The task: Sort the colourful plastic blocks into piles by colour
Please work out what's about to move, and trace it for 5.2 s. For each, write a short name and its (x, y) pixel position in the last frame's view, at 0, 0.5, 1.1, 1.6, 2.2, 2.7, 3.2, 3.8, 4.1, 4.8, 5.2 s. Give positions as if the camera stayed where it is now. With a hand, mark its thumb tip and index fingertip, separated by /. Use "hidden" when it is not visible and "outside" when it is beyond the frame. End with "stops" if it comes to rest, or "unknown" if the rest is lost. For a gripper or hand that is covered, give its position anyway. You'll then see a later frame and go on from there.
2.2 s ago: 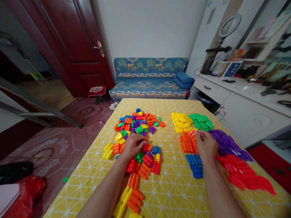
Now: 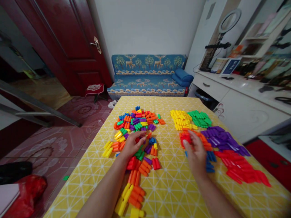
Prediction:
red plastic block: (185, 139) (217, 161) (257, 188) stops
heap of mixed-colour blocks: (136, 136) (136, 136) (136, 136) (136, 136) (140, 136) (141, 138) (141, 134) (139, 133) stops
left hand: (145, 138)/(147, 133) (146, 137)/(147, 133) (145, 137)/(148, 134) (115, 122)/(119, 120) (135, 133)/(131, 125) (142, 159)/(144, 139) (143, 184)/(150, 177) (140, 121)/(140, 117) (147, 140)/(148, 129) (145, 130)/(148, 127) (142, 128)/(148, 127)

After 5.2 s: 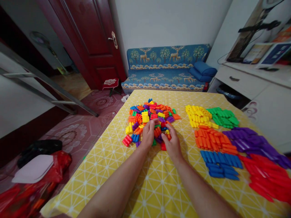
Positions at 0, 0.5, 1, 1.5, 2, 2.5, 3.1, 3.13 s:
orange plastic block: hidden (159, 136) (167, 129) (169, 130) (167, 135) (194, 141) (213, 138) (213, 138)
left hand: (154, 120)/(159, 120) (149, 121)/(159, 120) (160, 126)/(163, 126) (166, 132)/(166, 129) (162, 130)/(164, 130) (166, 132)/(167, 133) stops
right hand: (163, 133)/(166, 124) (160, 136)/(159, 132) (169, 129)/(170, 124) (170, 131)/(172, 130) (166, 139)/(164, 128) (184, 138)/(185, 136) (218, 133)/(218, 134) (218, 133)/(218, 134)

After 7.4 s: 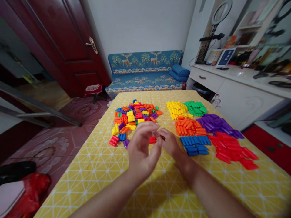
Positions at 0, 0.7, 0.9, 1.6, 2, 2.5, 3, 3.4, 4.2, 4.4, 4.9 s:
orange plastic block: (152, 133) (152, 133) (152, 133) (152, 133) (152, 133) (151, 136) (150, 139) (149, 140) (190, 119) (199, 121) (200, 122)
left hand: (156, 135)/(150, 126) (145, 131)/(142, 123) (145, 131)/(141, 123) (142, 131)/(139, 124) (136, 128)/(136, 135) (143, 135)/(147, 131) (145, 136)/(148, 130) (144, 136)/(147, 130) stops
right hand: (157, 135)/(155, 138) (156, 135)/(155, 137) (155, 135)/(155, 136) (156, 135)/(155, 137) (156, 134)/(155, 137) (150, 143)/(149, 132) (156, 140)/(148, 135) (154, 141)/(150, 140) (186, 120)/(190, 117) (198, 121)/(202, 121) (170, 128)/(168, 124)

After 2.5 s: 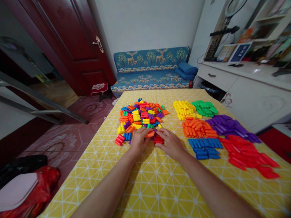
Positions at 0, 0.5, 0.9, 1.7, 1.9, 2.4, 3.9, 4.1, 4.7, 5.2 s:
orange plastic block: (157, 137) (157, 140) (155, 141) (200, 120) (210, 123) stops
green plastic block: hidden hidden hidden hidden hidden hidden (215, 112) (209, 112) hidden hidden
left hand: (149, 136)/(153, 131) (152, 136)/(154, 130) (151, 137)/(154, 130) (149, 135)/(154, 131) (149, 136)/(154, 131) (149, 135)/(153, 130) (148, 135)/(152, 130) (149, 133)/(150, 128) (130, 123)/(121, 118) (152, 124)/(150, 115)
right hand: (157, 144)/(155, 132) (163, 141)/(154, 135) (160, 142)/(157, 141) (196, 122)/(200, 119) (209, 122)/(213, 122) (179, 129)/(175, 125) (213, 111)/(211, 111) (160, 138)/(159, 128) (148, 129)/(158, 116) (153, 122)/(155, 115)

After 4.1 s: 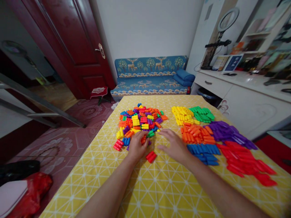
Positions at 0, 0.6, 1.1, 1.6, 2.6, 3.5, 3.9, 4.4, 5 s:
yellow plastic block: hidden hidden hidden hidden (152, 130) (154, 126) (157, 124) (194, 107) hidden
left hand: (148, 139)/(149, 133) (130, 128)/(121, 122) (151, 129)/(149, 120) (131, 110)/(129, 109) (147, 133)/(149, 129) (151, 136)/(151, 129) (148, 134)/(149, 131) stops
right hand: (159, 144)/(158, 133) (148, 134)/(157, 121) (152, 127)/(154, 120) (157, 123)/(157, 122) (155, 135)/(150, 126) (152, 128)/(153, 125) (157, 127)/(156, 125) (195, 107)/(197, 105) (181, 117)/(180, 115)

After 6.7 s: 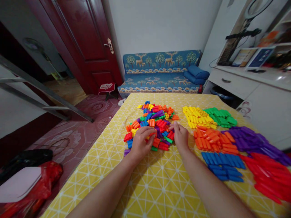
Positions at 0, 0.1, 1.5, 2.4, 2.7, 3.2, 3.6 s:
heap of mixed-colour blocks: (151, 126) (152, 126) (152, 132) stops
orange plastic block: hidden hidden hidden hidden hidden (160, 132) (174, 163)
left hand: (154, 134)/(158, 132) (153, 131)/(156, 129) (156, 118)/(158, 108) (157, 141)/(155, 131) (157, 141)/(154, 130) stops
right hand: (176, 121)/(170, 128) (179, 121)/(173, 125) (156, 113)/(156, 108) (164, 135)/(163, 125) (159, 130)/(152, 121) (158, 129)/(158, 127) (175, 166)/(172, 156)

